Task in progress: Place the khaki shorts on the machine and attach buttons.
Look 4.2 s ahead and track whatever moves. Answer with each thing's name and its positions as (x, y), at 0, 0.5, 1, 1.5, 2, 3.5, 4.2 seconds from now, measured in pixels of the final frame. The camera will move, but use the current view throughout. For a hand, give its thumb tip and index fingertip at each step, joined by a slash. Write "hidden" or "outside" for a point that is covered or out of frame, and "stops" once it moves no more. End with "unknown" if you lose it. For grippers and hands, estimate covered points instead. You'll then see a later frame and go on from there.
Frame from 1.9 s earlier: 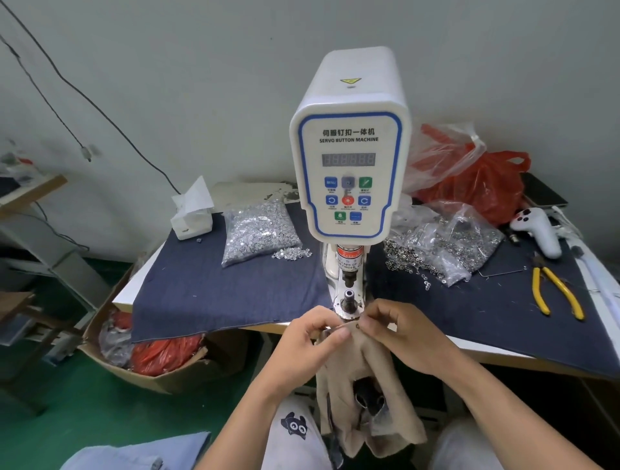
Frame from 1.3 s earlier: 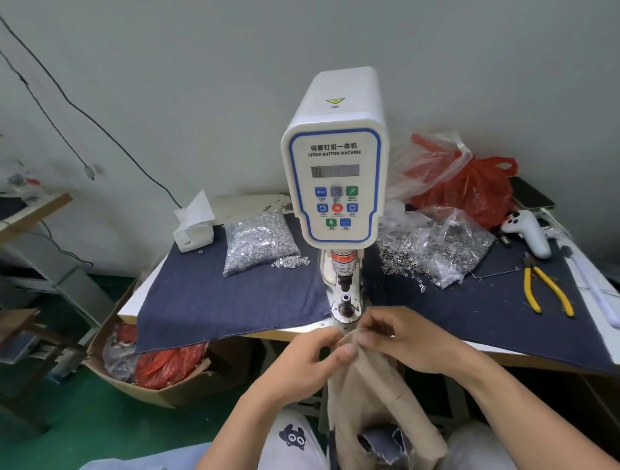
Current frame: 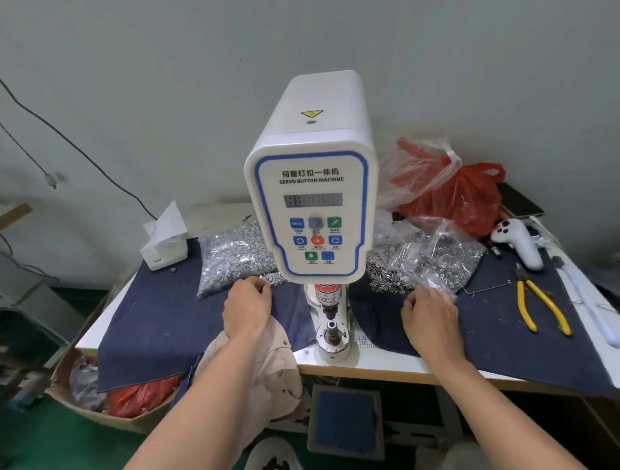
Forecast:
silver button cap: hidden hidden (399, 294) (345, 318) (335, 316) hidden hidden
left hand: (263, 283)/(268, 287) (267, 283)/(268, 282) (265, 282)/(268, 281) (265, 284)/(264, 285) (259, 281)/(262, 284) (341, 346)/(359, 355) (341, 344)/(350, 352)
right hand: (410, 305)/(410, 308) (415, 300)/(412, 297) (399, 298)/(398, 296) (344, 320)/(344, 327) (333, 319)/(334, 324) (339, 353)/(337, 350) (341, 339)/(342, 339)

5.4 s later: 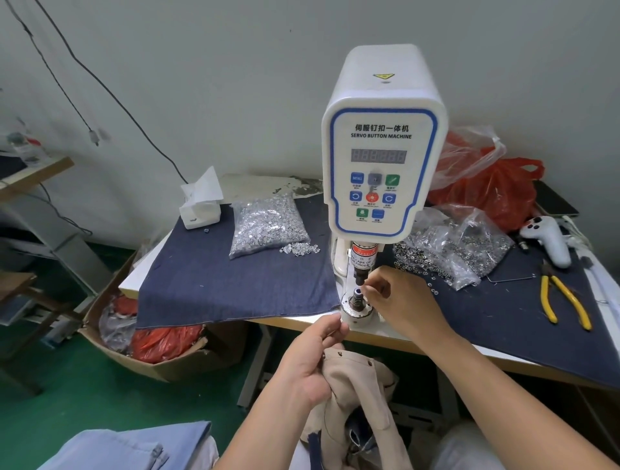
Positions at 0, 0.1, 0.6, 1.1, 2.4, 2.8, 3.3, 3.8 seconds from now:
khaki shorts: (356, 402) (356, 402) (365, 399) (370, 389) (361, 361) (360, 364) (361, 362) (397, 373)
left hand: (346, 316)/(349, 323) (342, 314)/(346, 321) (351, 304)/(349, 315) (357, 319)/(345, 336) (333, 290)/(325, 305) (332, 289)/(327, 304) (335, 290)/(328, 306) (311, 359)/(313, 358)
right hand: (362, 287)/(367, 290) (371, 288)/(373, 293) (374, 349)/(373, 341) (380, 324)/(388, 342) (376, 286)/(376, 304) (376, 287)/(373, 303) (378, 288)/(373, 303) (390, 298)/(397, 311)

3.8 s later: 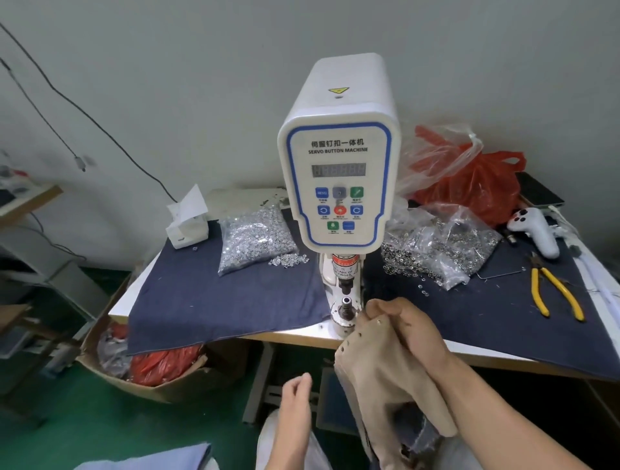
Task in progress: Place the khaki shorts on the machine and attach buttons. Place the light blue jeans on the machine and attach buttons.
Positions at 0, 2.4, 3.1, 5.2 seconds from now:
light blue jeans: hidden hidden outside (278, 442)
left hand: (305, 373)/(308, 372) (377, 422)/(409, 440) outside unknown

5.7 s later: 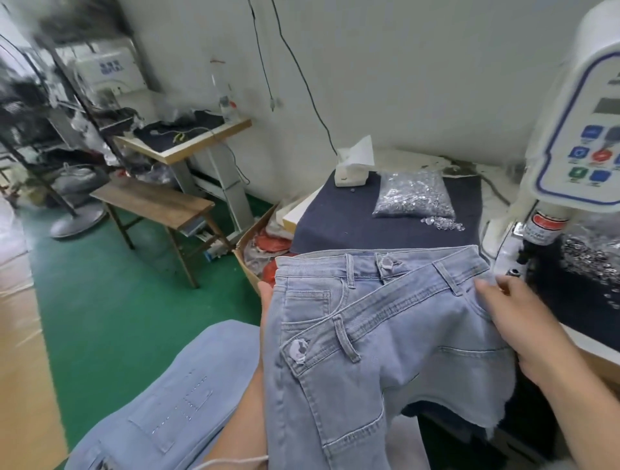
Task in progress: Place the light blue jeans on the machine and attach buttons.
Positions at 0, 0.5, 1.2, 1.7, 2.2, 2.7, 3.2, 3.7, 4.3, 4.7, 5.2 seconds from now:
light blue jeans: (378, 349) (363, 340) (368, 387) (370, 389) (371, 392) (370, 390) (374, 385) (378, 385) (369, 368) (410, 362) (452, 366)
right hand: (469, 281)/(467, 285) (331, 354)/(334, 319) (359, 332)/(368, 345) (371, 328)/(371, 357) (385, 323)/(369, 342) (380, 331)/(372, 346) (387, 332)/(378, 351) (386, 359)/(362, 329) (383, 388)/(393, 397) (438, 323)/(450, 323) (515, 310)/(520, 325)

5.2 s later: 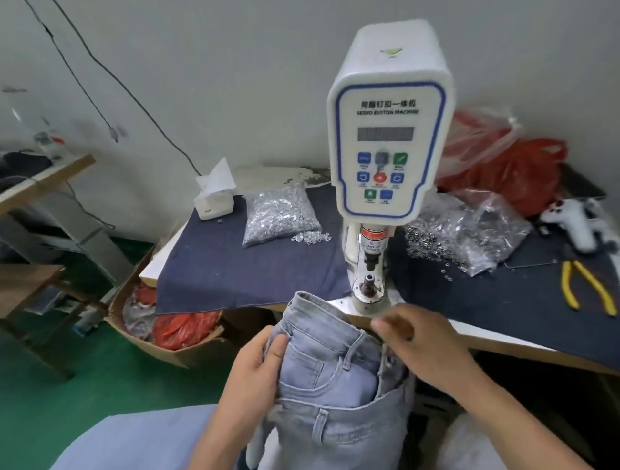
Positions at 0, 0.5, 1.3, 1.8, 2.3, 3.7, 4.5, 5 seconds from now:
light blue jeans: (339, 392) (278, 348) (299, 317) (299, 317) (299, 317) (299, 317) (347, 353) (376, 376)
silver button cap: hidden hidden (441, 248) (396, 262) (374, 270) hidden hidden hidden
silver button backing: hidden hidden hidden hidden (311, 249) (375, 271) (373, 277) (373, 277)
left hand: (287, 331)/(301, 351) (292, 278)/(272, 283) (307, 236)/(306, 236) (303, 234)/(303, 236) (307, 249)/(311, 248) (372, 274)/(373, 272) (329, 277)/(332, 278) (352, 325)/(352, 299)
right hand: (372, 321)/(381, 333) (444, 248)/(450, 248) (444, 251)/(447, 254) (398, 263)/(398, 266) (371, 276)/(370, 279) (430, 266)/(417, 270) (394, 359)/(394, 355) (372, 310)/(373, 305)

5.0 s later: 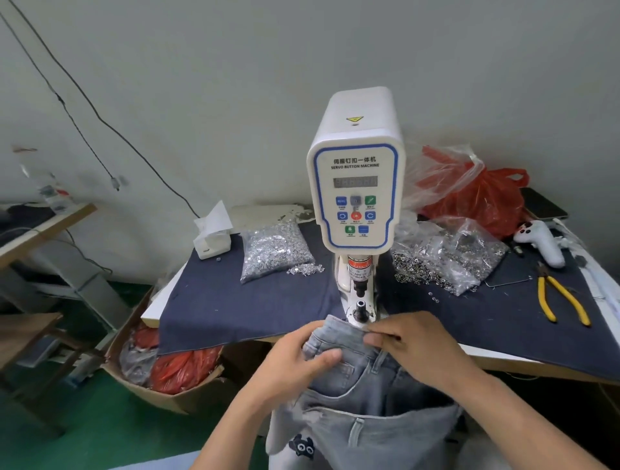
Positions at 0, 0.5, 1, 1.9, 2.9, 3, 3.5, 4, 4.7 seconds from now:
light blue jeans: (373, 402) (387, 407) (375, 386) (380, 381) (377, 374) stops
left hand: (344, 350)/(343, 326) (362, 385)/(359, 376) (338, 331)/(342, 318) (347, 343)/(356, 319) (355, 317)/(345, 304) (353, 314)/(346, 302) (347, 307)/(347, 295) stops
right hand: (362, 335)/(363, 330) (352, 323)/(363, 339) (373, 317)/(362, 322) (365, 307)/(369, 320) (371, 290)/(380, 313) (371, 289)/(378, 312) (371, 289)/(371, 307) (371, 289)/(371, 306) (371, 290)/(376, 310)

